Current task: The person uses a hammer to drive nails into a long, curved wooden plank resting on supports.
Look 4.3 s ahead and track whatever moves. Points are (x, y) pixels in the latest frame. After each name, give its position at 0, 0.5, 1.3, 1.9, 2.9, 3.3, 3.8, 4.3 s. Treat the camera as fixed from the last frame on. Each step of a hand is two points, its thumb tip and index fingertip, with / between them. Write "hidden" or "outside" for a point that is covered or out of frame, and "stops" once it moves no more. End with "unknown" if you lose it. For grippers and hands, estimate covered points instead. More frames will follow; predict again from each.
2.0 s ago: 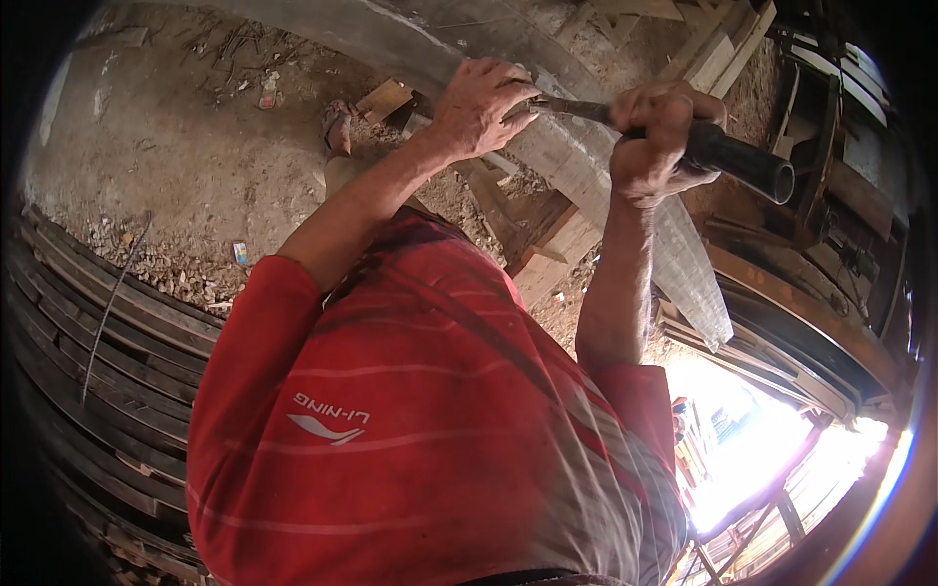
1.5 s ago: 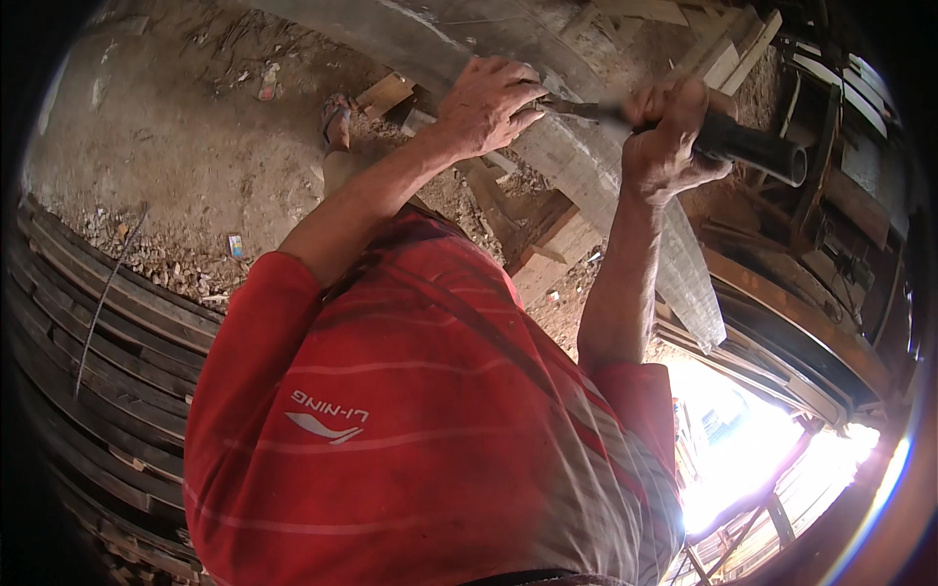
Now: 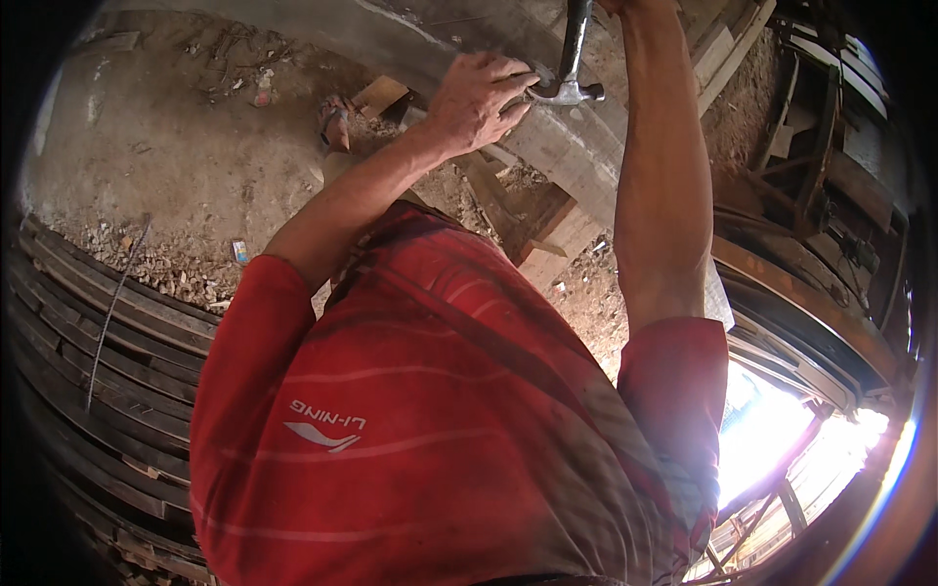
claw hammer with black handle: (579, 15) (643, 60) (529, 104) (626, 159) (535, 244) (540, 207) (551, 226) (549, 214)
left hand: (524, 107)/(536, 80) (517, 104)/(533, 65) (510, 99)/(508, 67) (518, 108)/(525, 71) (529, 176)/(524, 136) (467, 76)/(489, 76) (467, 75)/(493, 76) (456, 70)/(494, 74)
right hand: outside outside/(642, 20) (493, 72)/(515, 79) (589, 159)/(608, 143) (511, 272)/(520, 266) (509, 217)/(519, 227) (511, 217)/(527, 218) (514, 229)/(522, 234)

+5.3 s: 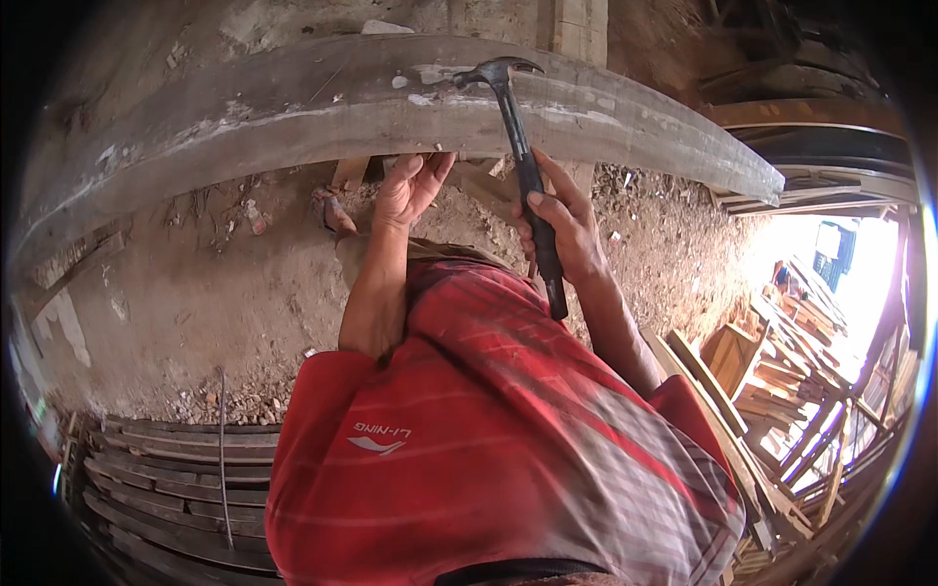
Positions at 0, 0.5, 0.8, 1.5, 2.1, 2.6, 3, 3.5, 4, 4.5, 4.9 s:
claw hammer with black handle: (529, 176) (553, 163) (595, 111) (517, 106) (466, 157) (489, 90) (443, 19) outside (396, 7) outside (470, 17)
left hand: (416, 156)/(426, 130) (407, 122)/(413, 112) (419, 114)/(422, 106) (439, 125)/(422, 96) (445, 114)/(436, 79) (455, 108)/(439, 87) (457, 107)/(439, 87) (451, 110)/(434, 86) (445, 103)/(434, 92) (406, 103)/(413, 72) (397, 103)/(405, 81)
right hand: (535, 196)/(533, 156) (603, 182)/(554, 151) (603, 123)/(604, 91) (462, 88)/(490, 87) (431, 157)/(453, 149) (508, 38)/(520, 47) outside outside outside outside outside

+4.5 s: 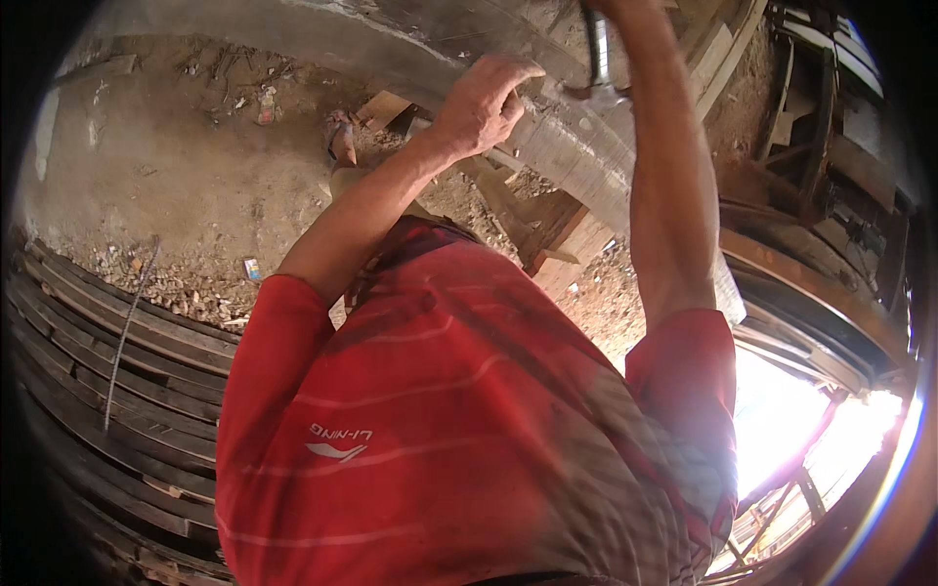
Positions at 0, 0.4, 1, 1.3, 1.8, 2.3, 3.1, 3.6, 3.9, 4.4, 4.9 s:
claw hammer with black handle: (592, 18) (634, 74) (580, 70) (547, 70) (515, 199) (717, 210) (543, 213) (517, 205) (532, 203) (555, 269) (488, 285)
left hand: (509, 92)/(538, 72) (501, 87)/(522, 74) (508, 98)/(525, 75) (511, 117)/(516, 78) (511, 109)/(528, 82) (509, 104)/(527, 82) (503, 111)/(528, 95) (419, 95)/(493, 40) (420, 87)/(494, 39) (448, 154)/(459, 153) (476, 82)/(497, 86)
right hand: outside outside outside (501, 22)/(523, 35) (449, 228)/(466, 215) (776, 286)/(763, 204) (526, 218)/(520, 222) (494, 212)/(506, 221) (499, 211)/(507, 221) (507, 276)/(509, 288) (469, 300)/(475, 307)

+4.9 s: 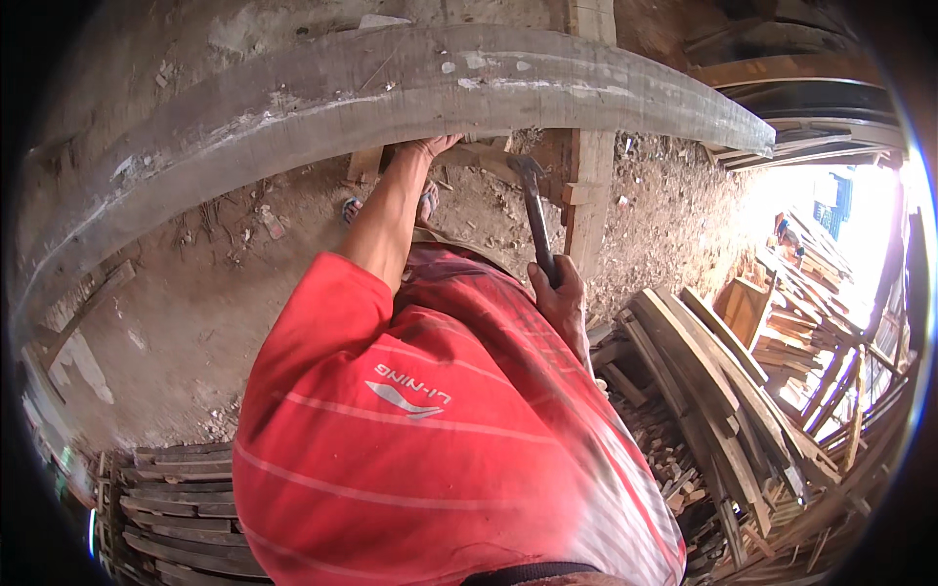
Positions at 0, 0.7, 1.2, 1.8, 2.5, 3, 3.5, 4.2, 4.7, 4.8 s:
claw hammer with black handle: (541, 246) (520, 170) (504, 170) (527, 157) (590, 145) (567, 144) (529, 163) (524, 172) (557, 163) (551, 163)
right hand: (533, 267)/(542, 270) (497, 194)/(505, 202) (482, 187)/(485, 193) (491, 177)/(497, 192) (575, 134)/(574, 155) (551, 153)/(555, 168) (515, 182)/(529, 188) (511, 187)/(523, 195) (528, 177)/(531, 185) (526, 177)/(529, 186)

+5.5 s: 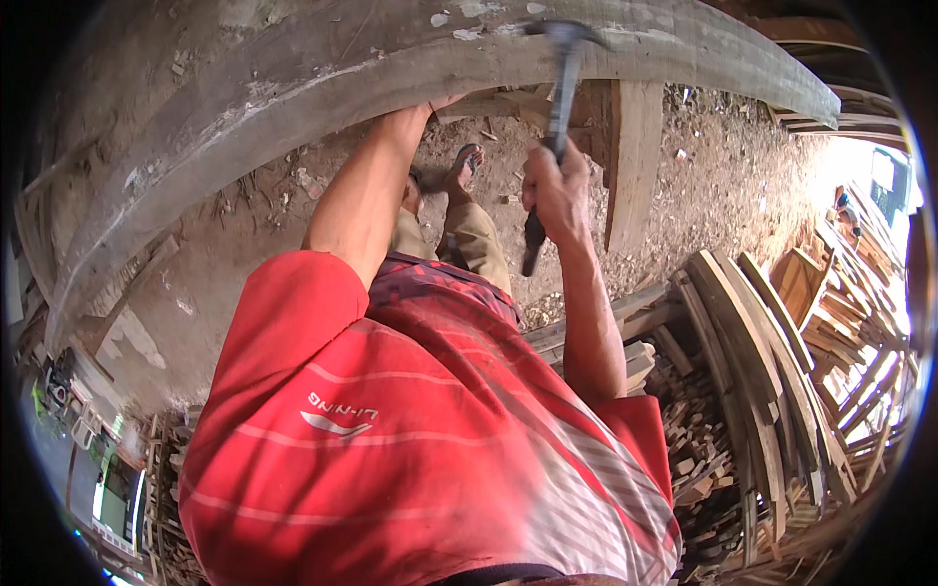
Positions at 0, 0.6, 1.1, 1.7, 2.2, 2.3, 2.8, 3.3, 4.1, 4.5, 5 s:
claw hammer with black handle: (554, 144) (584, 126) (558, 152) (651, 262) (653, 326) (653, 327) (688, 265) (761, 226) (818, 194) (827, 148) (826, 142)
left hand: (410, 36)/(441, 30) (413, 32)/(445, 25) (398, 32)/(428, 24) (593, 177)/(588, 161) (669, 58)/(665, 12) (671, 56)/(668, 10) (660, 63)/(681, 25) (747, 94)/(761, 68) (771, 97)/(793, 77) (771, 97)/(791, 77) (806, 135)/(794, 120)
right hand: (532, 146)/(536, 159) (539, 147)/(550, 156) (534, 177)/(551, 188) (636, 277)/(639, 276) (650, 336)/(647, 336) (650, 336)/(646, 336) (689, 274)/(683, 272) (762, 230)/(754, 231) (820, 190)/(815, 194) (827, 143)/(824, 147) (826, 143)/(823, 146)

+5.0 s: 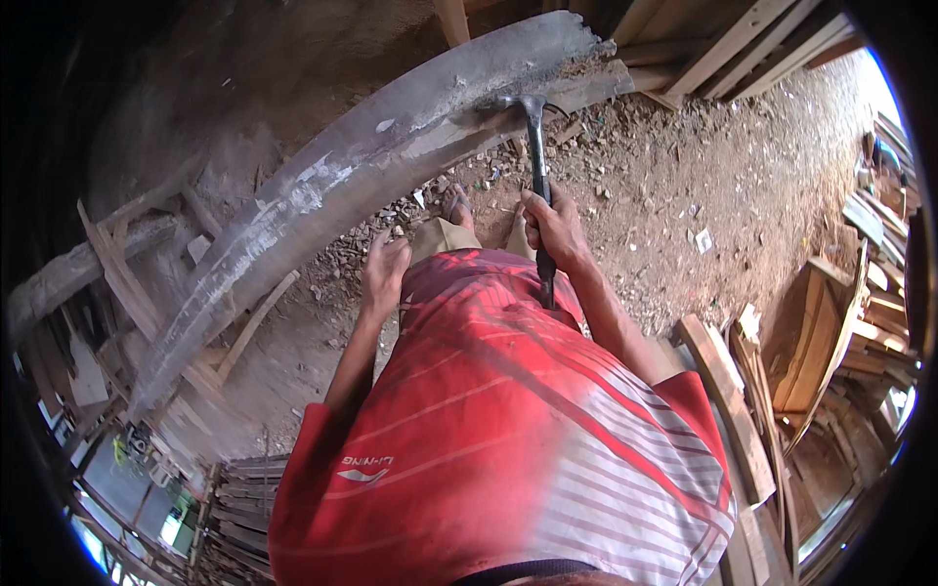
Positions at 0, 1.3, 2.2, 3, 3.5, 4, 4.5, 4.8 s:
claw hammer with black handle: (541, 188) (562, 167) (579, 141) (598, 158) (579, 178) (562, 150) (599, 131) (559, 153)
left hand: (403, 252)/(387, 232) (409, 143)/(410, 134) (423, 147)/(425, 141) (441, 150)/(449, 135) (432, 132)/(451, 111) (434, 143)/(445, 127) (440, 142)/(437, 130) (426, 130)/(433, 124)
right hand: (528, 196)/(532, 205) (555, 191)/(569, 184) (568, 178)/(580, 174) (585, 184)/(598, 187) (571, 205)/(586, 203) (554, 173)/(566, 170) (572, 164)/(580, 165) (549, 166)/(558, 160)

